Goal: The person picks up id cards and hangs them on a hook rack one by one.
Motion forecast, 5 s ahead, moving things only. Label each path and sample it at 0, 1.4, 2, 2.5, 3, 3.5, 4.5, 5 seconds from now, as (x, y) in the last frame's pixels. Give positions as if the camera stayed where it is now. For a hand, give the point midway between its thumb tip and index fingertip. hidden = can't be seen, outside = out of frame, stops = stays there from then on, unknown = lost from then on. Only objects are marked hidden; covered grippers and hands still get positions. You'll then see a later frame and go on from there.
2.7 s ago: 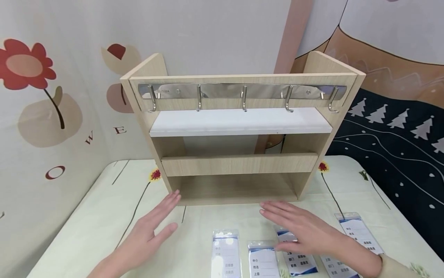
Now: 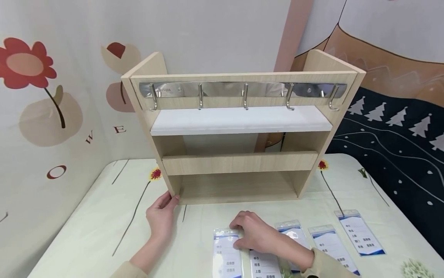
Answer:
blue and white ID card in clear sleeve: (228, 256) (228, 256) (228, 256) (227, 246) (228, 230) (221, 212) (222, 189) (221, 178)
right hand: (225, 239) (226, 239) (227, 234) (225, 224) (226, 211) (222, 198) (227, 180) (225, 169)

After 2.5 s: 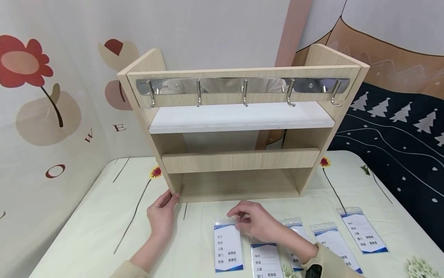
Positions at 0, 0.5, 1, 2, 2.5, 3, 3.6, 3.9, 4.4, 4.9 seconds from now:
blue and white ID card in clear sleeve: (228, 245) (228, 229) (221, 210) (222, 187) (221, 176) (215, 168) (207, 151) (202, 147) (190, 142) (174, 137)
right hand: (225, 223) (227, 209) (223, 196) (227, 179) (225, 167) (220, 157) (213, 139) (208, 135) (195, 128) (179, 124)

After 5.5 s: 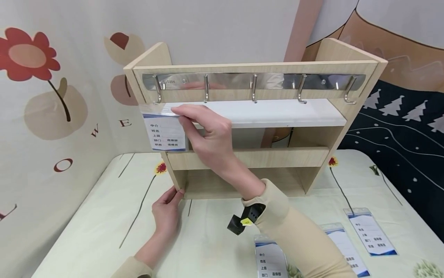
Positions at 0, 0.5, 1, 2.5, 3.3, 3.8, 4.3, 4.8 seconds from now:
blue and white ID card in clear sleeve: (164, 129) (159, 127) (158, 130) (155, 135) (158, 130) (162, 129) stops
right hand: (169, 113) (162, 107) (158, 106) (159, 106) (163, 107) (179, 119) (216, 153) (239, 179)

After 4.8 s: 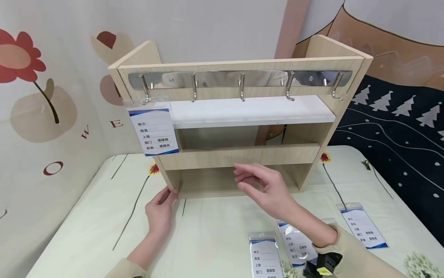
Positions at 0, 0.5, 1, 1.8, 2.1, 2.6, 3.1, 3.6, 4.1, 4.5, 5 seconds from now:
blue and white ID card in clear sleeve: (265, 259) (265, 259) (265, 259) (265, 259) (265, 259) (265, 260) (267, 262) (269, 263) (269, 262) (263, 261) (255, 251)
right hand: (231, 177) (245, 205) (257, 222) (261, 238) (261, 242) (262, 244) (262, 245) (262, 246) (262, 247) (260, 241) (255, 229)

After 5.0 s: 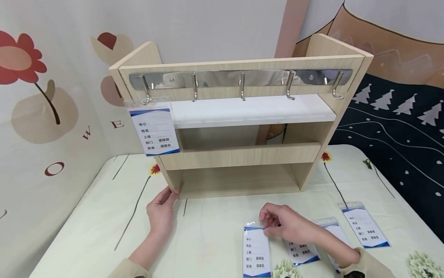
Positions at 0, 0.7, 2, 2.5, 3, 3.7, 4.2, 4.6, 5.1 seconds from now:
blue and white ID card in clear sleeve: (257, 250) (254, 232) (249, 208) (244, 196) (240, 187) (233, 177) (223, 172) (218, 165) (207, 151)
right hand: (256, 229) (254, 212) (248, 190) (246, 181) (244, 172) (237, 162) (229, 155) (224, 147) (213, 132)

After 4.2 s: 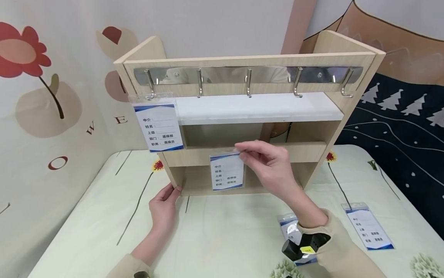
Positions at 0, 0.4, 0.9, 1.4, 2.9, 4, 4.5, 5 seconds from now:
blue and white ID card in clear sleeve: (227, 170) (223, 163) (212, 149) (208, 137) (199, 123) (203, 120) stops
right hand: (233, 153) (229, 145) (218, 130) (213, 118) (202, 99) (209, 102) (227, 120) (253, 143)

